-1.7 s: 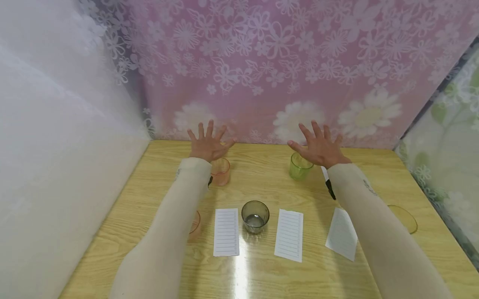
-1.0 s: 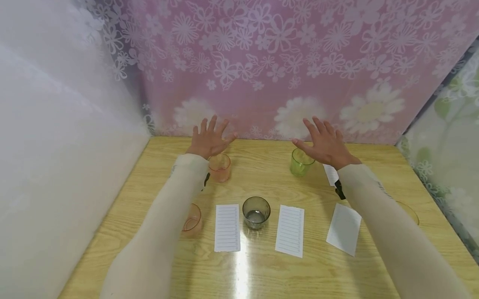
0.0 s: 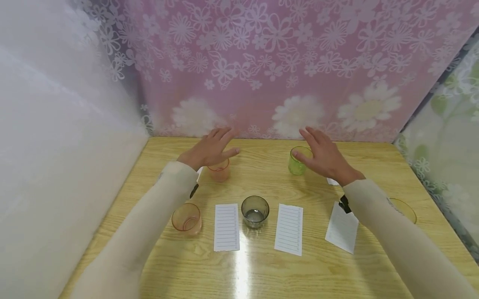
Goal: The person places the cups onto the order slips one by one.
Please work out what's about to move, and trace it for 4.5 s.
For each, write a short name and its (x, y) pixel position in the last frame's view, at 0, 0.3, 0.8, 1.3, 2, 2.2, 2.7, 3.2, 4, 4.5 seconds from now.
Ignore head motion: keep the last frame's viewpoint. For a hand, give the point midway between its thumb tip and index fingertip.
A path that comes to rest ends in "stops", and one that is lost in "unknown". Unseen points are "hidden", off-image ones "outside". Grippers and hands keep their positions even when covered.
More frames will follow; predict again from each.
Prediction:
left hand: (245, 140) (248, 145) (251, 152) (254, 159) (256, 170) (257, 173) (260, 182) (260, 189) (257, 203) (257, 207)
right hand: (301, 142) (301, 147) (301, 155) (299, 163) (297, 176) (299, 181) (300, 195) (299, 210) (299, 223) (300, 226)

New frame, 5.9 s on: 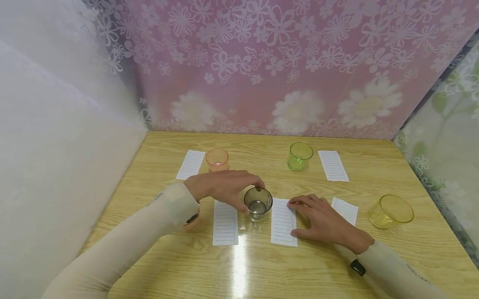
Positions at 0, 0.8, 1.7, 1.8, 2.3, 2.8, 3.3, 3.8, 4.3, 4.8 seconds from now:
gray transparent cup: (258, 203) (271, 205) (278, 210) stops
white lined order slip: (284, 222) (280, 223) (278, 223) stops
left hand: (261, 200) (274, 204) (281, 209) (281, 210) (283, 208) (283, 203) (270, 186) (249, 180) (225, 177) (211, 178)
right hand: (294, 217) (291, 217) (287, 216) (287, 216) (288, 214) (288, 214) (288, 207) (278, 202) (261, 199) (248, 203)

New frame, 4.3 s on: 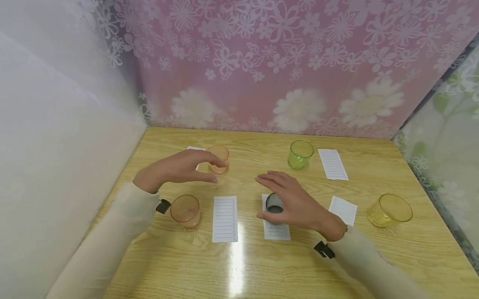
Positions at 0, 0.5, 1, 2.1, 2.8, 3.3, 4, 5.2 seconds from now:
pink transparent cup: (186, 211) (186, 211) (186, 211) (186, 211) (183, 207) (191, 205) (205, 202) (214, 208)
left hand: (226, 175) (212, 176) (204, 182) (198, 197) (197, 197) (202, 192) (215, 189) (224, 195)
right hand: (262, 197) (249, 201) (233, 208) (233, 216) (237, 217) (236, 217) (231, 217) (226, 215)

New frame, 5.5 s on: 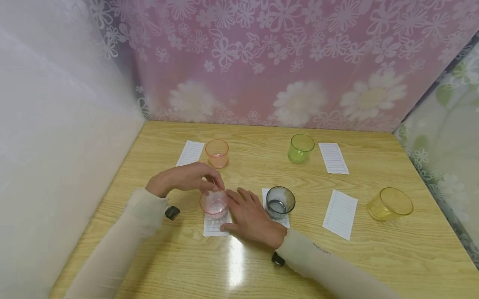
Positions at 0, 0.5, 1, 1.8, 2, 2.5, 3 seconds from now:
left hand: (225, 190) (225, 183) (219, 171) (204, 152) (201, 148) (196, 145) (191, 145)
right hand: (227, 210) (229, 204) (231, 197) (240, 171) (241, 163) (239, 145) (232, 131)

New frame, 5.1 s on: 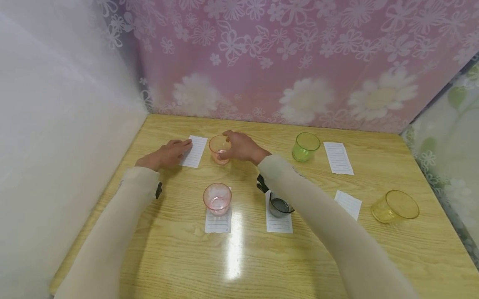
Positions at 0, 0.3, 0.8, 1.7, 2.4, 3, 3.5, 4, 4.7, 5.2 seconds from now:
white lined order slip: (195, 152) (195, 152) (194, 152) (205, 156) (212, 162) (213, 164) stops
left hand: (193, 149) (193, 149) (193, 148) (204, 153) (212, 157) (213, 159) (213, 158) (214, 157) (218, 143) (225, 134)
right hand: (226, 145) (226, 145) (227, 144) (225, 140) (221, 142) (219, 144) (219, 145) (222, 142) (251, 140) (280, 135)

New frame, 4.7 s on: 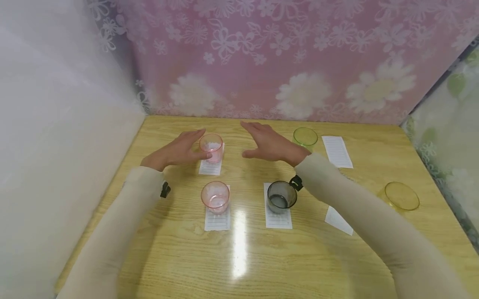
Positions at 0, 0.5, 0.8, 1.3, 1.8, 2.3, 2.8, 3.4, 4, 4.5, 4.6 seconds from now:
left hand: (214, 142) (221, 133) (232, 126) (256, 115) (284, 111) (299, 119) (310, 131) (311, 135) (311, 136) (309, 136) (307, 135)
right hand: (246, 138) (275, 132) (295, 126) (323, 108) (341, 111) (347, 118) (346, 134) (347, 144) (347, 146) (343, 147) (343, 147)

